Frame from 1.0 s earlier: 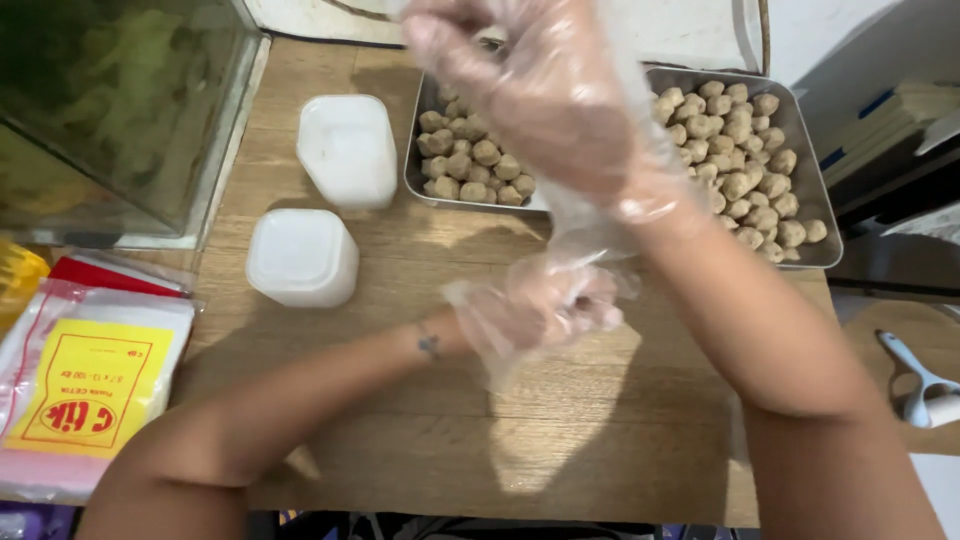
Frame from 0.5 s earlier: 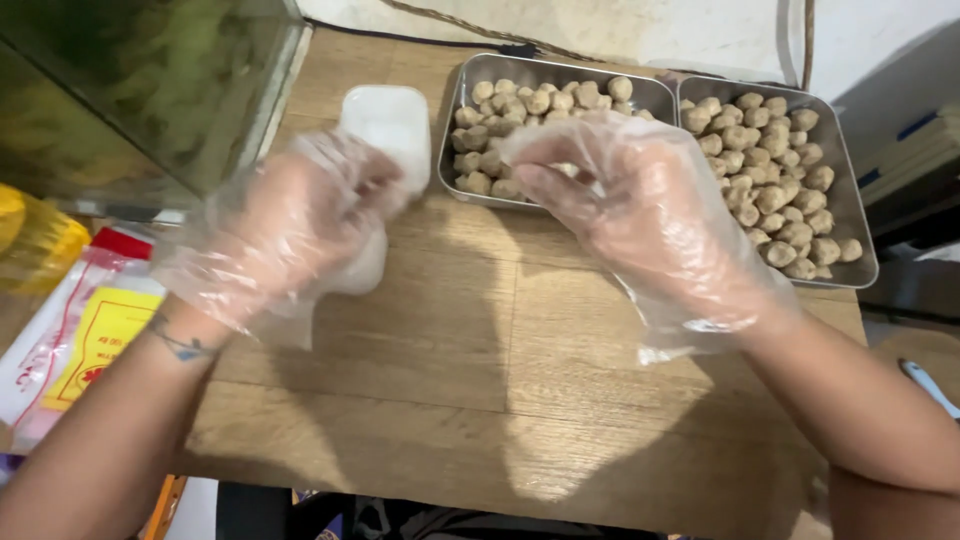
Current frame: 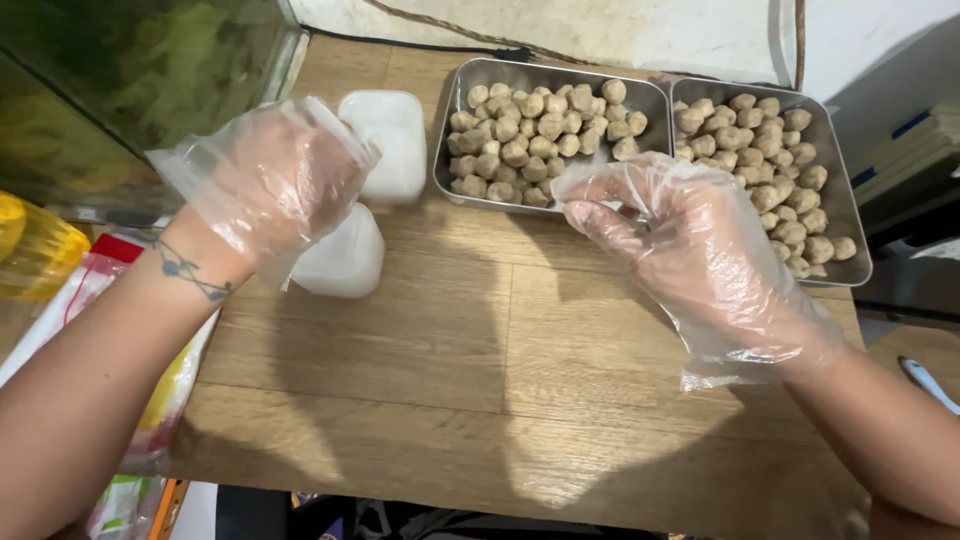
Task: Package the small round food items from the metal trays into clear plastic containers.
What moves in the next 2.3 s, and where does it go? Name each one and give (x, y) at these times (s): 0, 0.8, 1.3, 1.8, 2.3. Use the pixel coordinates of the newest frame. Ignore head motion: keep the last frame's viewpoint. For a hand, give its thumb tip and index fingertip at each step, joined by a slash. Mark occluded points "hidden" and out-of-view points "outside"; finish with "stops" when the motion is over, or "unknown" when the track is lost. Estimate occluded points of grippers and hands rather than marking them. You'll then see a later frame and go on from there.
small clear plastic container: (339, 143) (585, 306) (582, 298) stops
small handful of round beige food balls: hidden hidden (594, 164) (592, 224) (588, 302)
left hand: (371, 139)/(327, 197) (563, 320)/(566, 335) (581, 328)/(558, 331) (570, 321)/(548, 324) (578, 333)/(558, 323)
right hand: (574, 214)/(559, 202) (575, 179)/(552, 162) (582, 209)/(602, 205) (630, 315)/(626, 332) (601, 236)/(605, 221)

